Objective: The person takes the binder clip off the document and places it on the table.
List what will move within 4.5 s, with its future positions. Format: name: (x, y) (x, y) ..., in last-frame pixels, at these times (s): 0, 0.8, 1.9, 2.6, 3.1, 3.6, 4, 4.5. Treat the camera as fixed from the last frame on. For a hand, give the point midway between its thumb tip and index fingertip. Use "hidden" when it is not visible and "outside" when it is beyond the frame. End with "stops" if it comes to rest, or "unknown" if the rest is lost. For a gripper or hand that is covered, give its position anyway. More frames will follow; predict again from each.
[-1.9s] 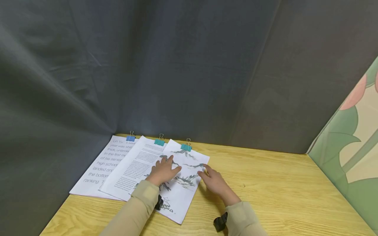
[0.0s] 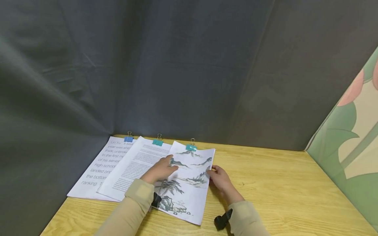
paper stack with landscape painting: (183, 182) (194, 186) (208, 192) (216, 195) (217, 197) (217, 198) (217, 198) (221, 199)
teal binder clip: (191, 147) (198, 150) (205, 155) (212, 157) (213, 158) (214, 159) (216, 159) (220, 160)
left hand: (179, 160) (182, 157) (194, 156) (202, 157) (201, 159) (201, 160) (202, 164) (205, 166)
right hand: (212, 168) (224, 170) (236, 179) (245, 183) (247, 184) (246, 172) (237, 163) (231, 152)

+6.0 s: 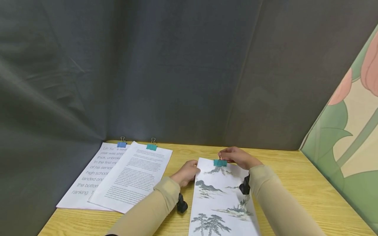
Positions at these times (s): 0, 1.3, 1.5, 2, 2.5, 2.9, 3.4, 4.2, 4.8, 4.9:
paper stack with landscape painting: (223, 201) (230, 201) (231, 201) (231, 201) (231, 202) (236, 202) (242, 203) (254, 204) (256, 203) (257, 204)
teal binder clip: (220, 163) (225, 162) (225, 163) (227, 154) (238, 154) (250, 157) (267, 163) (282, 173) (285, 178) (284, 178)
left hand: (206, 169) (208, 168) (208, 168) (208, 169) (209, 169) (211, 169) (216, 170) (227, 170) (229, 170) (230, 170)
right hand: (223, 154) (228, 154) (228, 154) (231, 147) (245, 145) (257, 148) (273, 154) (289, 164) (291, 168) (292, 168)

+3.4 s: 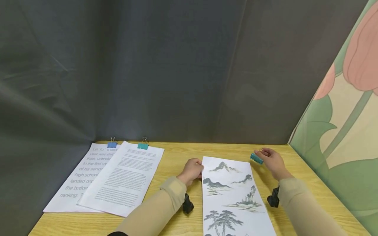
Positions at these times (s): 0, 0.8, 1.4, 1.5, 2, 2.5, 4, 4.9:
paper stack with landscape painting: (233, 198) (245, 199) (247, 198) (248, 198) (250, 199) (246, 198) (241, 201) (242, 204)
teal binder clip: (257, 158) (271, 168) (274, 172) stops
left hand: (208, 167) (218, 166) (221, 167) (222, 167) (222, 163) (214, 161) (214, 168) (207, 168)
right hand: (263, 149) (279, 158) (280, 162) (281, 162) (284, 163) (289, 159) (262, 140) (221, 139)

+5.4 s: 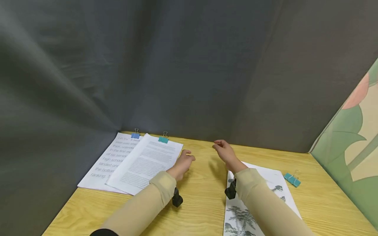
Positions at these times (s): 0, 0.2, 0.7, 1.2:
left hand: (197, 155) (188, 152) (171, 149) (154, 148)
right hand: (218, 144) (211, 146) (204, 148) (194, 153)

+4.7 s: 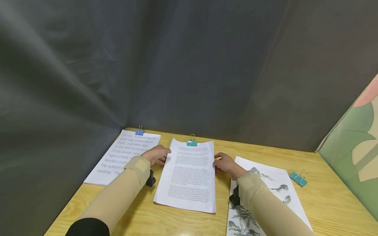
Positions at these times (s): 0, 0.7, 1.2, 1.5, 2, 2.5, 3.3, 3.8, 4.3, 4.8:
paper stack with small printed text: (189, 174) (197, 175) (200, 177) (200, 177) (200, 177) (200, 178) (201, 179) stops
teal binder clip: (192, 144) (200, 145) (203, 146) (203, 146) (204, 147) (203, 147) (204, 147) (206, 147) (208, 147) (210, 147)
left hand: (174, 153) (184, 152) (187, 150) stops
right hand: (217, 162) (226, 164) (229, 167) (229, 168) (229, 169) (229, 169) (231, 160) (228, 153) (225, 148) (218, 137)

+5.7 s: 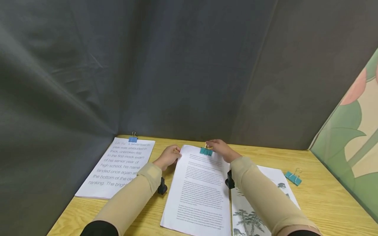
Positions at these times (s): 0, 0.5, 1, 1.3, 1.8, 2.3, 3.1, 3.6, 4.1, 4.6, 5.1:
teal binder clip: (206, 151) (206, 151) (207, 145) (208, 144) (210, 143) (211, 147) (210, 149) stops
left hand: (185, 154) (186, 154) (185, 154) (185, 154) (185, 156) (184, 156) (186, 158) (186, 156) (178, 152) (165, 145) (153, 145)
right hand: (212, 143) (211, 144) (215, 139) (217, 138) (218, 138) (220, 141) (218, 142) (218, 143) (218, 144) (219, 141) (200, 143)

